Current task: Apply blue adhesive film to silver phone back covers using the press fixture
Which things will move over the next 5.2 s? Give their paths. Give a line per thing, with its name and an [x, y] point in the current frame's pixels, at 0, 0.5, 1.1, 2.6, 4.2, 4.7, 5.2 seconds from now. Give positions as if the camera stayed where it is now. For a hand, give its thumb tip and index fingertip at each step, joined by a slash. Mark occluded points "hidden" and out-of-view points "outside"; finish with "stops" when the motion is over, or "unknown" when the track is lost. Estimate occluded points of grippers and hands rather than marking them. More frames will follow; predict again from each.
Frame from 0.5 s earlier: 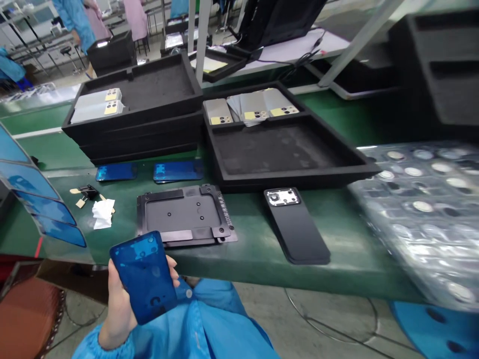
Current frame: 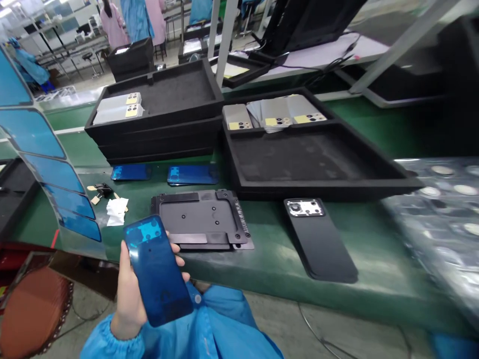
silver phone back cover with blue film: [157, 270] [144, 256] [152, 258] [191, 177] stops
blue adhesive film: [79, 225] [79, 225] [79, 225] [79, 225] [193, 212] [201, 215] [197, 216]
left hand: [129, 238]/[165, 236] [118, 228]/[159, 233] [131, 228]/[173, 240] [64, 245]/[60, 239] unknown

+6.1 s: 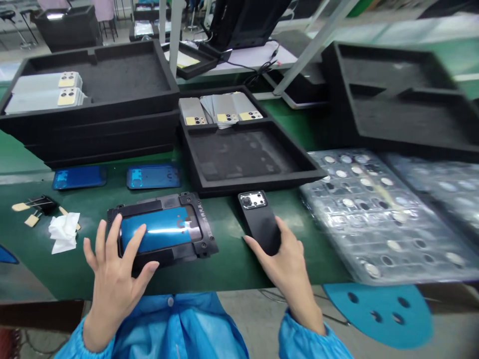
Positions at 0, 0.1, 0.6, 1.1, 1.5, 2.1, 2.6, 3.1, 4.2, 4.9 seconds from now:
silver phone back cover, black inside: [260, 222] [262, 222] [218, 275] [178, 338] [188, 271] [144, 232] [143, 233] [142, 233] [142, 235] [146, 238]
left hand: [150, 258]/[143, 230] [151, 260]/[145, 230] [189, 304]/[144, 235] [173, 322]/[147, 268] [100, 270]/[90, 243] [126, 235]/[111, 214] [128, 237]/[118, 223] [128, 237]/[120, 224] [127, 238]/[121, 226] [127, 241]/[126, 231]
right hand: [248, 233]/[274, 216] [249, 233]/[275, 217] [213, 295]/[254, 266] outside/[191, 347] [215, 308]/[214, 258] [182, 244]/[190, 226] [180, 244]/[191, 226] [180, 247]/[193, 227] [180, 245]/[193, 228] [181, 244]/[189, 229]

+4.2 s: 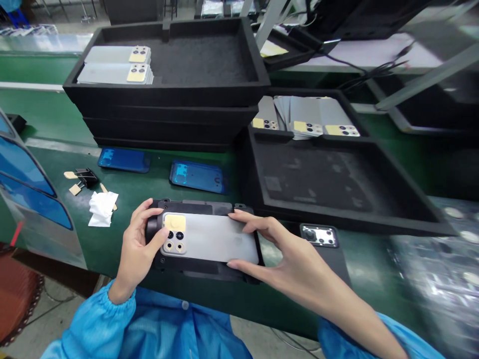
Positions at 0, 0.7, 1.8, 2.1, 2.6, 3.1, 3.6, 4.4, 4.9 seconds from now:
silver phone back cover, black inside: [210, 237] [209, 239] [204, 240] [206, 238] [195, 234] [193, 231] [212, 241] [284, 149] [281, 162]
blue adhesive film: hidden hidden hidden hidden hidden hidden hidden [297, 146] [304, 158]
left hand: [166, 229]/[161, 214] [165, 231]/[165, 220] [162, 234]/[163, 225] [163, 231]/[163, 223] [164, 227]/[160, 220] [156, 231]/[148, 222] [199, 293]/[164, 241] [227, 46]/[319, 129] [180, 82]/[229, 124]
right hand: [230, 255]/[247, 241] [227, 252]/[238, 239] [236, 260]/[233, 224] [221, 285]/[215, 252] [194, 239]/[197, 217] [214, 229]/[211, 210] [253, 218]/[251, 221] unknown

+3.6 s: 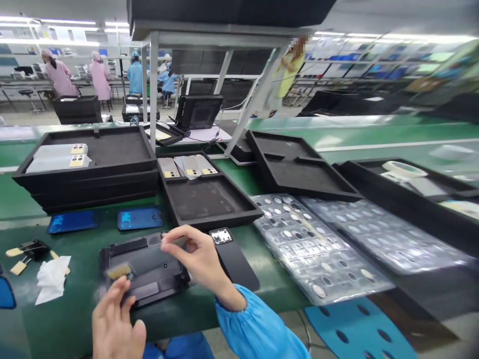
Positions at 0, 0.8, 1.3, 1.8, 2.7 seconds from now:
silver phone back cover, black inside: [141, 264] [142, 209] [143, 214] [105, 198] [86, 199]
blue adhesive film: hidden [142, 209] [143, 214] [105, 198] [86, 199]
left hand: [132, 300]/[111, 276] [113, 179]/[155, 198] [98, 192]/[135, 196] unknown
right hand: [162, 242]/[163, 245] [164, 192]/[166, 196] [168, 194]/[173, 218] [141, 214]/[159, 233] [121, 245]/[131, 260]

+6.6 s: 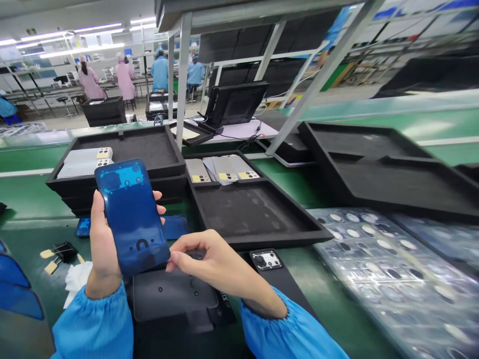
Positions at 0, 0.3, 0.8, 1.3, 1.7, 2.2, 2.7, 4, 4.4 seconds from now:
silver phone back cover, black inside: [132, 217] [133, 217] [146, 221] [141, 211] [139, 200] [149, 211] [151, 210] [158, 206] [161, 220]
blue adhesive film: [132, 217] [133, 217] [146, 221] [141, 211] [144, 210] [148, 210] [151, 210] [158, 206] [161, 220]
left hand: [100, 189]/[150, 193] [101, 190]/[151, 195] [124, 194]/[163, 199] [119, 208]/[131, 185] [153, 204]/[120, 179] [157, 202]/[127, 182] [144, 196]/[151, 191] [162, 219]/[153, 185] [51, 204]/[48, 192]
right hand: [169, 259]/[168, 276] [167, 261]/[169, 278] [163, 254]/[166, 271] [149, 271]/[169, 235] [155, 254]/[169, 243] [154, 272]/[166, 246] [152, 257]/[147, 231] [157, 255]/[177, 244] [172, 236]/[175, 225]

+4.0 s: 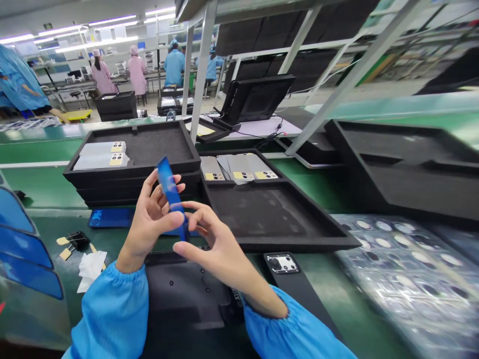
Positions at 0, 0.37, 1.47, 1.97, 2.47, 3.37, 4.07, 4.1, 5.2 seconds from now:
silver phone back cover, black inside: [174, 199] [173, 214] [177, 227] stops
silver phone back cover, black inside: [299, 293] [299, 293] [299, 293] [299, 293] [299, 293] [299, 293] [299, 293] [299, 293] [316, 308]
blue adhesive film: [174, 199] [173, 214] [177, 227] stops
blue adhesive film: [30, 276] [30, 276] [30, 276] [30, 276] [19, 358] [169, 340] [185, 282] [184, 282] [189, 282]
clear strip of blue films: [22, 249] [22, 249] [22, 249] [22, 182] [22, 207] [40, 204] [42, 229] stops
left hand: [182, 211]/[170, 178] [74, 190]/[71, 178] [49, 340]/[60, 331] [5, 298]/[11, 290] outside outside [173, 323]/[174, 289] [172, 320]/[173, 285] [172, 338]/[185, 309]
right hand: [172, 247]/[193, 238] [183, 231]/[187, 221] unknown

